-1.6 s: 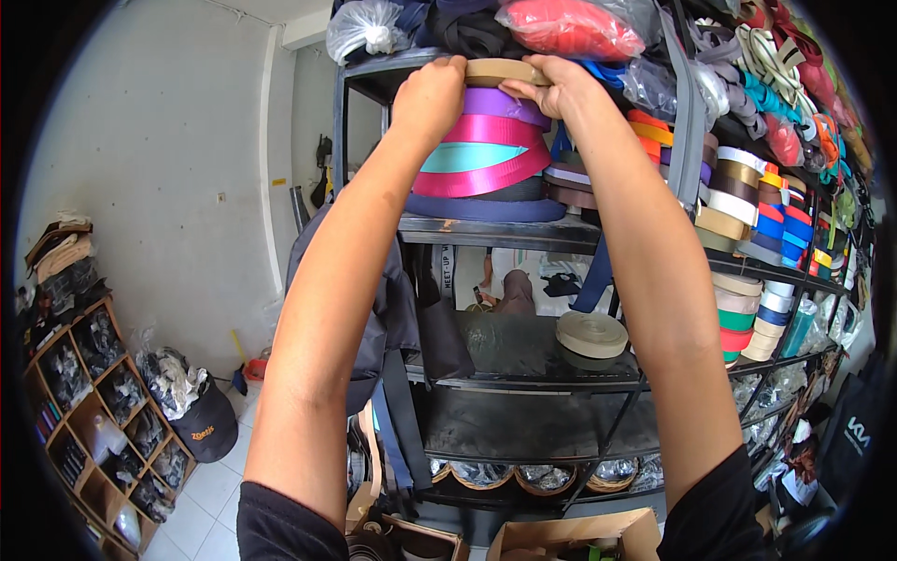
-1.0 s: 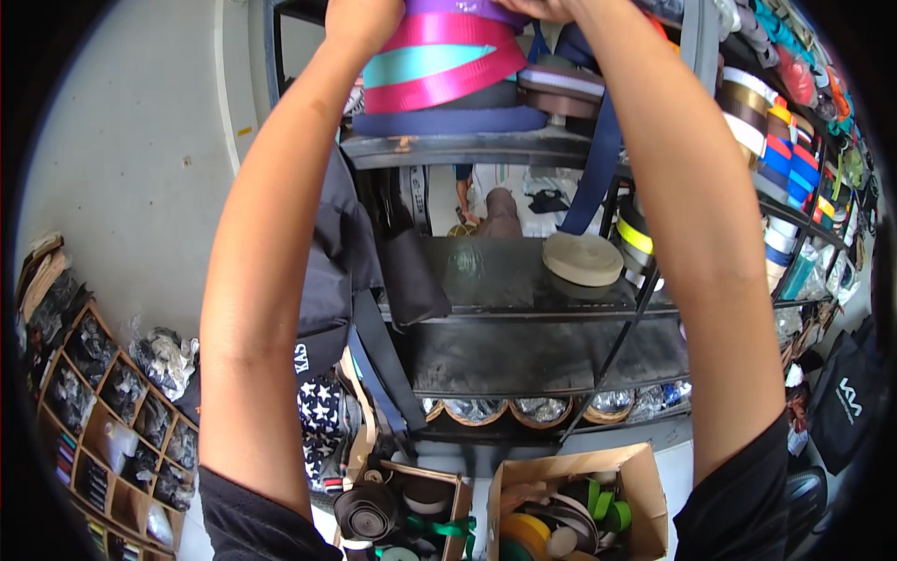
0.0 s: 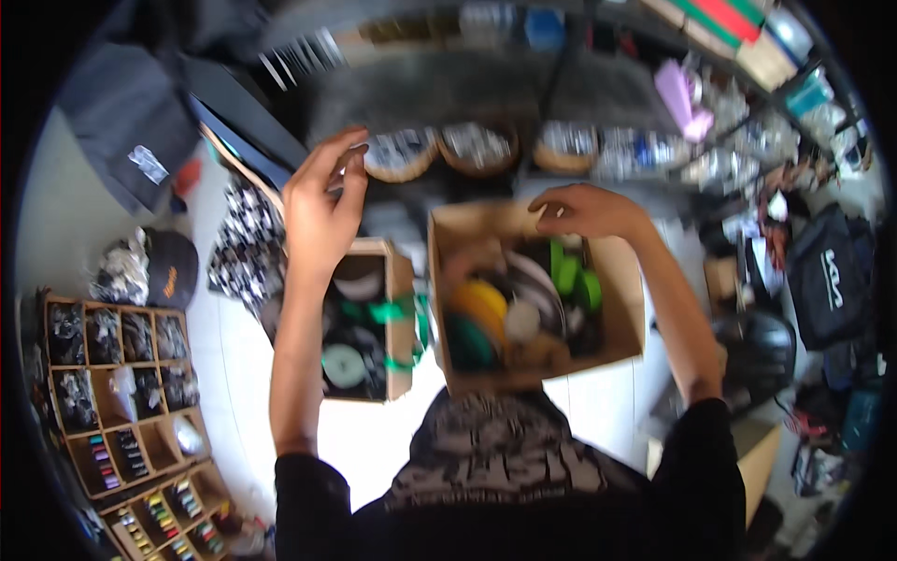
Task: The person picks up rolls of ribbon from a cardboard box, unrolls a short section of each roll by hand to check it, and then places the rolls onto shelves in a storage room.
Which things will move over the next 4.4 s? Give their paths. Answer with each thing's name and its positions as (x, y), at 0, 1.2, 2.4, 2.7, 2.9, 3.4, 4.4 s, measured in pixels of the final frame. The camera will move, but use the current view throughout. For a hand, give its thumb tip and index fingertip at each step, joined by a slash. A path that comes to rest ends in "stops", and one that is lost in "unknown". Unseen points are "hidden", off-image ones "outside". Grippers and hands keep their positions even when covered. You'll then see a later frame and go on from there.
large yellow ribbon roll: (479, 310) (491, 322) (533, 262) (538, 138) outside outside outside
left hand: (365, 162)/(372, 139) (428, 340)/(433, 332) (461, 267)/(443, 241) (425, 244)/(420, 192) (403, 124)/(393, 91) (288, 8)/(309, 11) (298, 23)/(297, 41)
right hand: (545, 231)/(536, 216) (503, 318)/(517, 300) (600, 262)/(587, 241) (614, 180)/(588, 156) (576, 63)/(542, 48) outside outside

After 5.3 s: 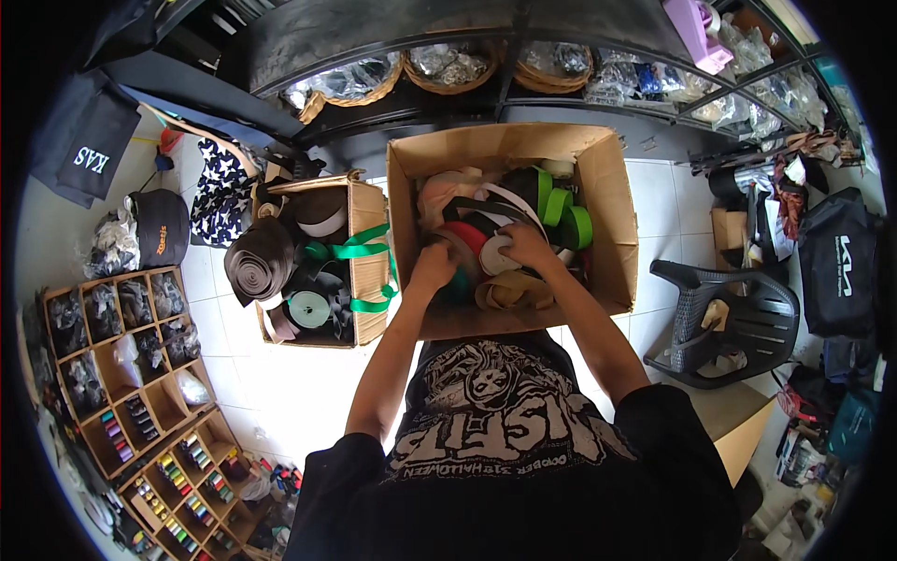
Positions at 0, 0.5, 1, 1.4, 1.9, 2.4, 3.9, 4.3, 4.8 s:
large red ribbon roll: (464, 240) (484, 250) (481, 256) (494, 237) (494, 177) (466, 139) (216, 193) (320, 242) (353, 299)
small off-white ribbon roll: (498, 254) (491, 277) (491, 287) (478, 275) stops
left hand: (456, 254)/(454, 245) (469, 231)/(471, 226) (468, 238)/(468, 237) (459, 219)/(461, 210) (441, 160)/(434, 119) (275, 113)/(310, 71) (77, 211)/(145, 156) (154, 254)/(127, 137) (391, 252)/(354, 208)
right hand: (501, 252)/(500, 231) (501, 273)/(496, 259) (502, 286)/(497, 277) (515, 260)/(530, 229) (553, 183)/(556, 144) (608, 123)/(580, 71) (477, 254)/outside (500, 153)/(436, 163) (438, 178)/(448, 220)

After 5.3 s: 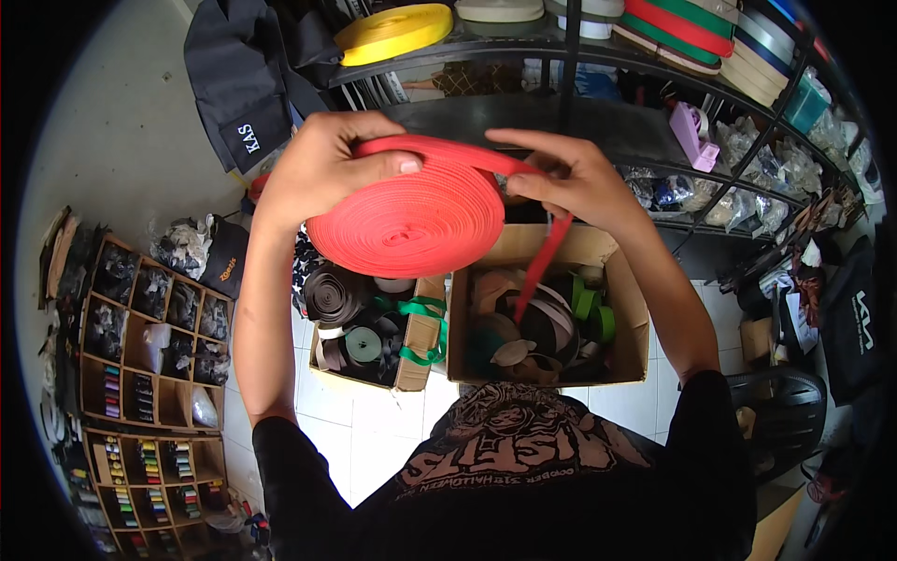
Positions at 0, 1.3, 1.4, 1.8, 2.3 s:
large red ribbon roll: (406, 213) (478, 197) (484, 213) (462, 130) (498, 130)
left hand: (412, 164)/(405, 147) (386, 143)/(409, 147) (418, 153)/(434, 155) (333, 98)/(371, 91) (383, 94)/(419, 92)
right hand: (511, 182)/(498, 155) (538, 146)/(534, 104) (534, 163)/(523, 122) (546, 123)/(554, 66) (577, 110)/(594, 72)

